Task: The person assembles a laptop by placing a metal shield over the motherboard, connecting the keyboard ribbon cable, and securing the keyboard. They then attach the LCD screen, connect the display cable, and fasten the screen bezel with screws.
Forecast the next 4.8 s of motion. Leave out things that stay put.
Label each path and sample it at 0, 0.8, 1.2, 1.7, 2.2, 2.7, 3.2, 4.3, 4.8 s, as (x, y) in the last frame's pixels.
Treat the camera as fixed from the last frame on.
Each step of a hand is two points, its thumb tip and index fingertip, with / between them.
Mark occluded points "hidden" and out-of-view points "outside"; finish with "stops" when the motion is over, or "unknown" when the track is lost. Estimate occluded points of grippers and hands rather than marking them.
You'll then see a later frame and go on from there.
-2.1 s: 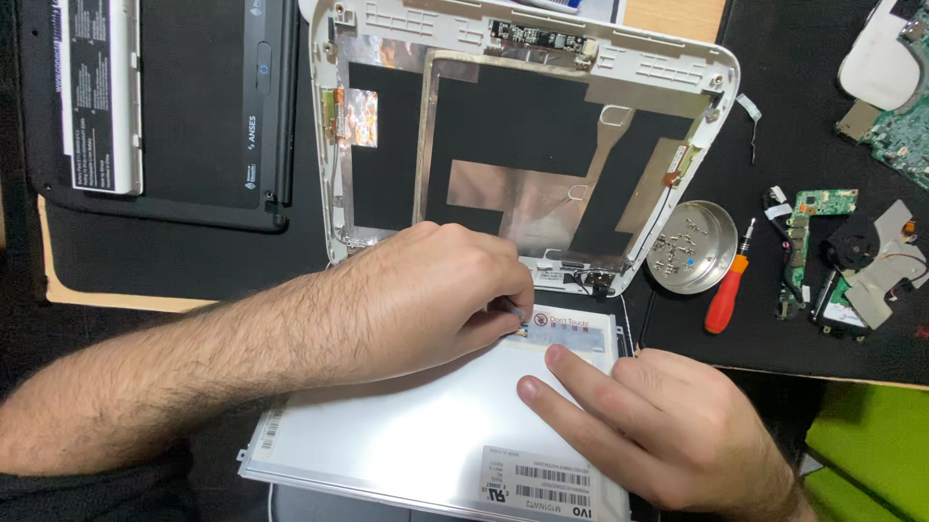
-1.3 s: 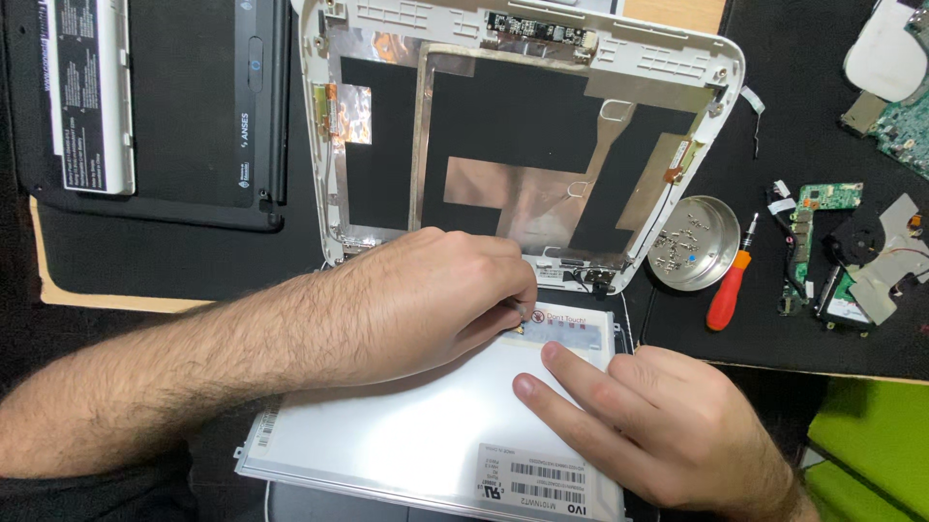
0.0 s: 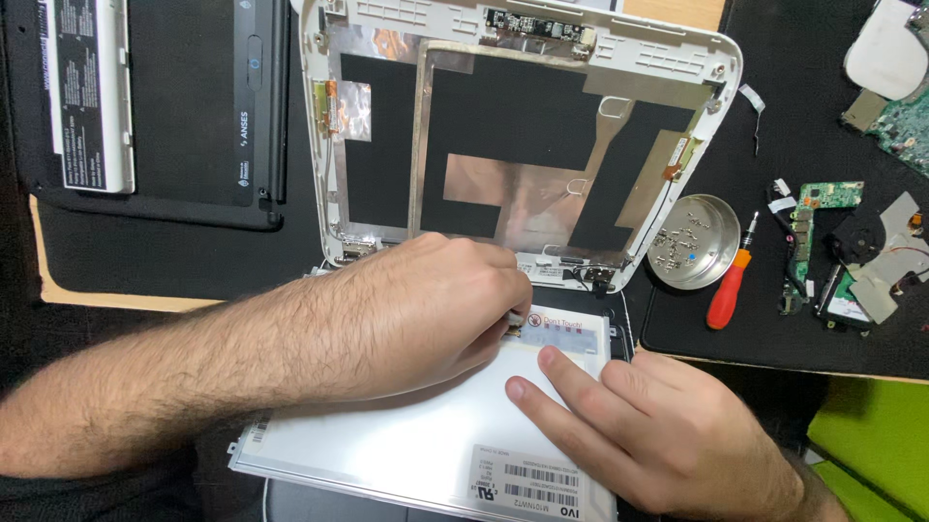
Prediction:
left hand: (495, 324)/(501, 330) (502, 326)/(501, 337) (496, 325)/(497, 325) (491, 323)/(492, 330) (495, 320)/(501, 325) (493, 321)/(502, 326) (488, 331)/(491, 335) (504, 292)/(519, 289) (513, 323)/(497, 318)

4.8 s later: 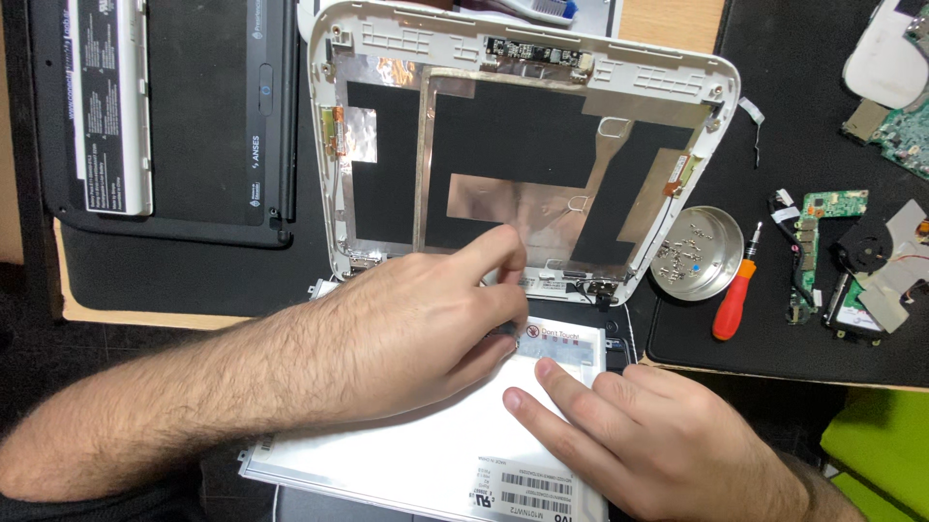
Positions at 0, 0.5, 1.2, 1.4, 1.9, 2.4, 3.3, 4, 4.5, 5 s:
LCD screen panel: (433, 415) (431, 416) (433, 414) (434, 415) (434, 418) (456, 398) (527, 192) (516, 171) (518, 171) (510, 168)
display cable with connector: (511, 331) (509, 328) (506, 324) (498, 298) (496, 296) (482, 276) stops
left hand: (517, 335)/(501, 330) (489, 335)/(490, 321) (499, 375)/(500, 351) (467, 397)/(509, 362) (477, 424)/(509, 374) (305, 366)/(347, 338) (338, 217)/(342, 202) (342, 202)/(334, 162) (360, 260)/(321, 148) (345, 256)/(348, 180)
right hand: (577, 426)/(517, 398) (575, 431)/(516, 397) (568, 421)/(516, 397) (567, 415)/(515, 397) (567, 417)/(517, 398) (596, 396)/(551, 371) (630, 229)/(766, 139) (613, 221)/(749, 116) (616, 222)/(703, 154) (628, 254)/(668, 213)

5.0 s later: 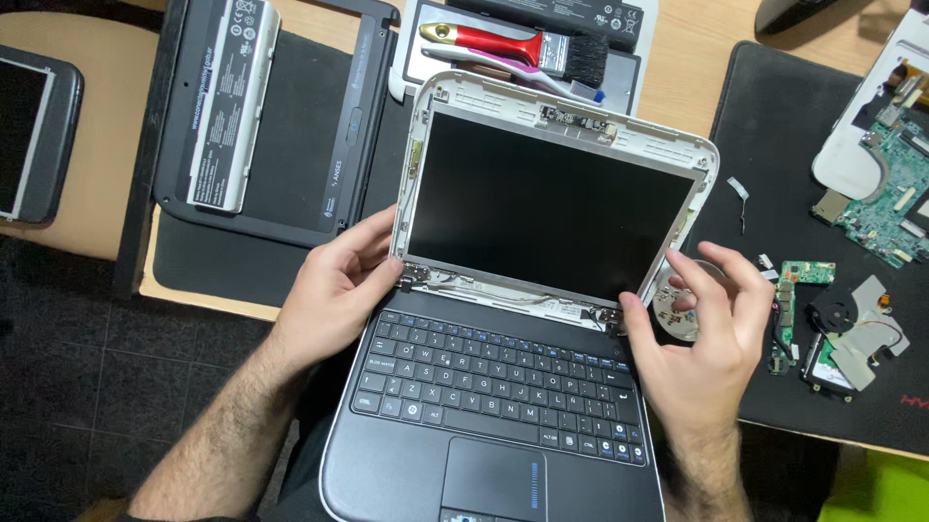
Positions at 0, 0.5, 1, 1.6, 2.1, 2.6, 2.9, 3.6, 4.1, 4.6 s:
LCD screen panel: (546, 207) (544, 204) (541, 206) (538, 208) (518, 249) (499, 302) (506, 291) (514, 289) (507, 287) (523, 291)
small laptop with black keyboard and white lid: (511, 316) (511, 317) (511, 317) (509, 320) (495, 361) (481, 400) (486, 388) (490, 381) stops
left hand: (399, 264)/(411, 203) (404, 256)/(414, 205) (404, 255)/(409, 207) (407, 247)/(411, 196) (388, 300)/(384, 219) (377, 334)/(382, 269) (383, 331)/(377, 242) (420, 340)/(475, 228) (420, 340)/(473, 229) (447, 353)/(475, 223)
right hand: (636, 289)/(671, 256) (633, 299)/(669, 255) (633, 307)/(675, 257) (650, 290)/(670, 240) (636, 326)/(643, 271) (605, 377)/(602, 317) (605, 365)/(601, 304) (545, 363)/(542, 272) (547, 365)/(546, 261) (727, 352)/(758, 330)

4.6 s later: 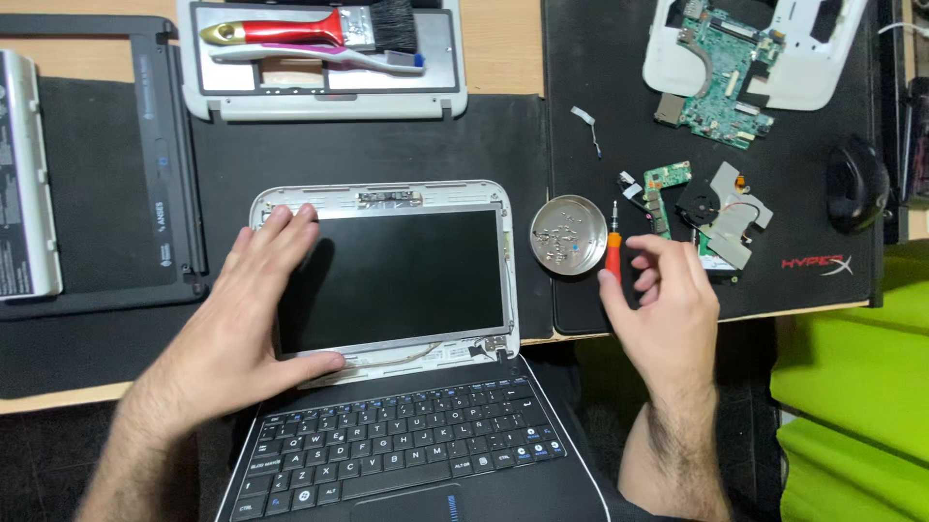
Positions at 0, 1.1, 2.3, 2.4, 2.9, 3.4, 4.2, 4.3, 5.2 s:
small laptop with black keyboard and white lid: (395, 377) (402, 376) (396, 374) (395, 375) (392, 375) (381, 383) stops
orange-red screwdriver: (613, 258) (643, 230) (638, 295) (633, 292) (613, 249) (556, 266) (254, 295) (257, 292) (252, 324)
tiny screw: hidden hidden (559, 282) (554, 281) (534, 241) (474, 288) hidden hidden hidden
left hand: (340, 364)/(317, 225) (335, 308)/(308, 225) (339, 302)/(307, 227) (338, 301)/(306, 228) (337, 301)/(306, 224) (209, 297)/(211, 265) (257, 376)/(229, 317) (256, 374)/(230, 316) (256, 369)/(244, 310)
right hand: (611, 274)/(629, 245) (651, 230)/(643, 217) (613, 295)/(644, 285) (609, 292)/(641, 283) (585, 248)/(616, 240) (530, 280)/(560, 256) (257, 331)/(233, 280) (260, 327)/(239, 281) (253, 352)/(226, 317)

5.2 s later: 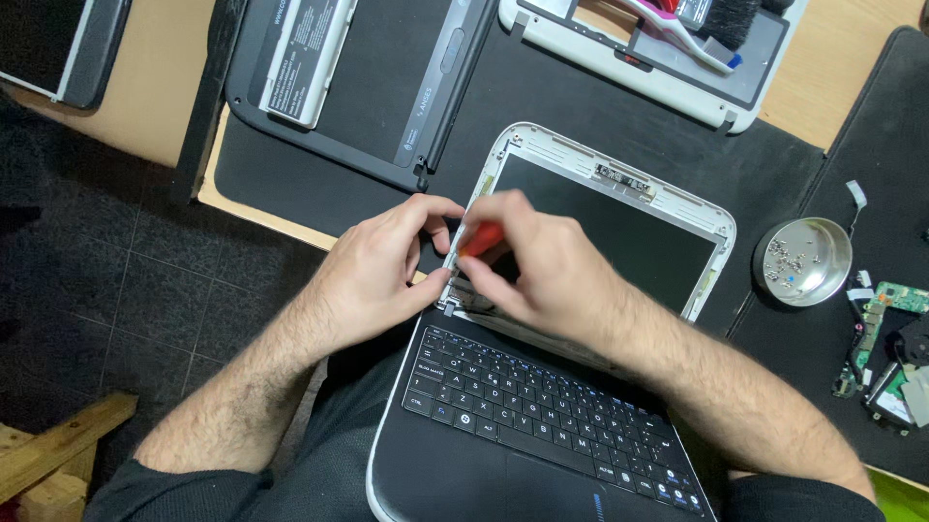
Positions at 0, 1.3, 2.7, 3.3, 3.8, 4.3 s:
small laptop with black keyboard and white lid: (549, 348) (548, 354) (553, 350) (531, 349) (517, 351) (515, 352)
left hand: (439, 276)/(460, 219) (444, 280)/(447, 242) (453, 289)/(435, 276) (426, 287)/(427, 281) (417, 281)/(419, 278) (416, 284)/(424, 277)
right hand: (464, 264)/(468, 222) (437, 284)/(440, 282) (440, 295)/(430, 304) (464, 278)/(475, 288) (440, 284)/(442, 290) (451, 267)/(454, 283)

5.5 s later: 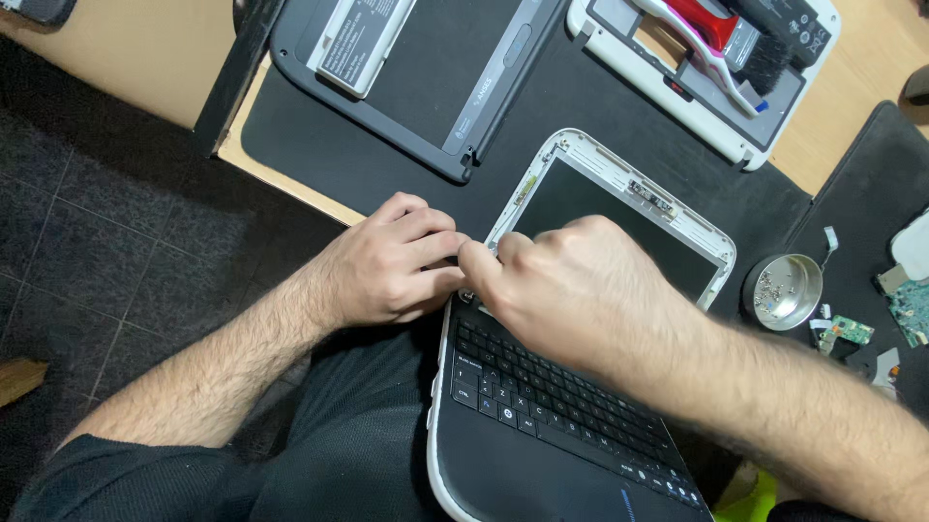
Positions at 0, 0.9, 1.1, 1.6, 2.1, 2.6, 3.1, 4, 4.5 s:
small laptop with black keyboard and white lid: (563, 352) (560, 351) (560, 350) (561, 352) (560, 353) (560, 353) (561, 355) (580, 332) (628, 360)
orange-red screwdriver: hidden hidden hidden hidden hidden hidden hidden (783, 395) (918, 353)
left hand: (465, 276)/(455, 271) (464, 274)/(451, 271) (461, 272)/(457, 273) (452, 277)/(470, 271) (460, 279)/(472, 269) (464, 281)/(470, 269) (461, 278)/(451, 276) (485, 258)/(509, 242) (661, 304)/(694, 290)
right hand: (516, 261)/(518, 283) (517, 271)/(510, 289) (510, 255)/(512, 287) (471, 283)/(530, 301) (512, 283)/(528, 280) (558, 281)/(534, 295) (517, 272)/(526, 303) (767, 393)/(769, 381) (928, 335)/(906, 335)

